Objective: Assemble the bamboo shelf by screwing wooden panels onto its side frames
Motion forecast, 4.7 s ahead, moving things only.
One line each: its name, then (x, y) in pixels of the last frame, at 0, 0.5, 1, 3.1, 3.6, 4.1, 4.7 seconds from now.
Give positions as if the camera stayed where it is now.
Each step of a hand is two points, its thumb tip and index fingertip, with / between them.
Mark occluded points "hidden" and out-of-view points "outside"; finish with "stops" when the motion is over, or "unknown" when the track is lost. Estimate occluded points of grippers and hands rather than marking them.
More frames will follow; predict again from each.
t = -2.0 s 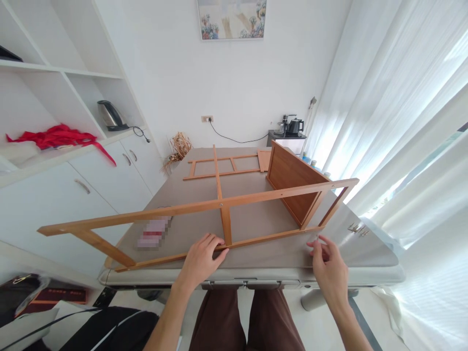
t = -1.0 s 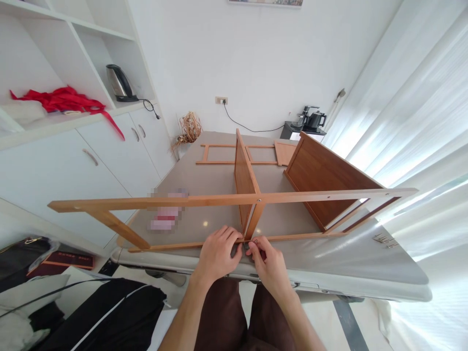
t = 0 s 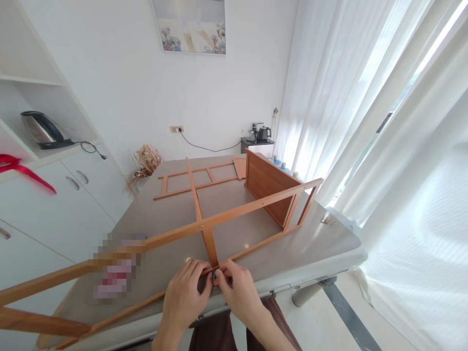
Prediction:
loose bamboo shelf panel: (240, 168) (240, 168) (240, 168) (220, 140) (219, 129) (201, 150) (155, 146)
bamboo side frame with attached panels: (205, 230) (206, 227) (218, 216) (235, 205) stops
metal hex key: (215, 276) (218, 274) (264, 251) hidden hidden hidden hidden
left hand: (208, 273)/(209, 270) (210, 273)/(211, 270) (219, 259)/(220, 261) unknown
right hand: (219, 271)/(218, 279) (223, 271)/(221, 279) (267, 246)/(266, 255) (221, 162)/(223, 165) (224, 159)/(229, 164) (238, 168)/(232, 159) (246, 185)/(246, 177)

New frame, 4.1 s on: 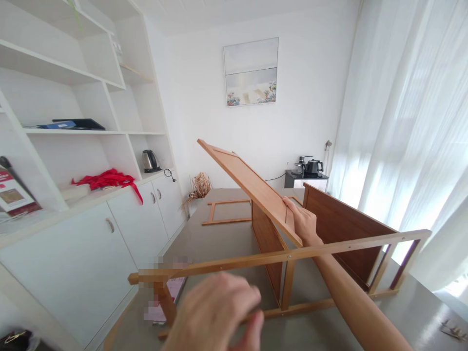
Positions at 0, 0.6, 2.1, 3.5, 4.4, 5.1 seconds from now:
loose bamboo shelf panel: (252, 188) (225, 193) (209, 195) (210, 254) (225, 257) (223, 263)
bamboo side frame with attached panels: (290, 262) (290, 262) (324, 253) (341, 265) (355, 259) (350, 259)
left hand: (241, 289)/(250, 262) (225, 208)/(225, 198) (203, 204)/(204, 193) (202, 237)/(210, 226) (211, 245)/(216, 233) (218, 257)/(219, 237)
right hand: (289, 211)/(283, 200) (301, 235)/(300, 224) (393, 265)/(414, 259) outside/(227, 349) outside/(247, 344) (243, 350)/(244, 336)

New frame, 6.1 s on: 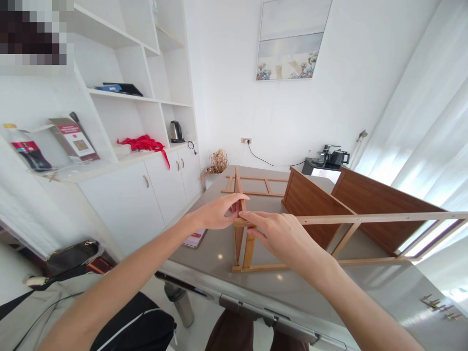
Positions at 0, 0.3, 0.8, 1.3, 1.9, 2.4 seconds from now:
loose bamboo shelf panel: (239, 203) (238, 202) (237, 200) (241, 195) (245, 196) (246, 196)
left hand: (240, 216)/(250, 201) (242, 239)/(239, 202) (245, 231)/(248, 209) (244, 229)/(250, 204) (246, 231)/(254, 206) (247, 238)/(252, 203)
right hand: (253, 230)/(244, 220) (255, 226)/(243, 224) (269, 245)/(258, 238) (279, 279)/(271, 275) (271, 277)/(267, 269) (273, 277)/(268, 269)

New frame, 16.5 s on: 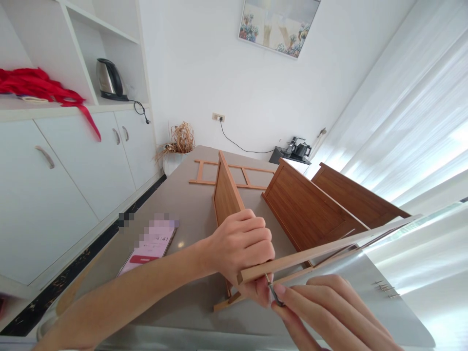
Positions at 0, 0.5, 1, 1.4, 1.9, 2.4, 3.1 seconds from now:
metal hex key: hidden (275, 301) (261, 319) (261, 311) (279, 299) (282, 299) (284, 300)
left hand: (281, 276)/(264, 261) (263, 298)/(264, 262) unknown

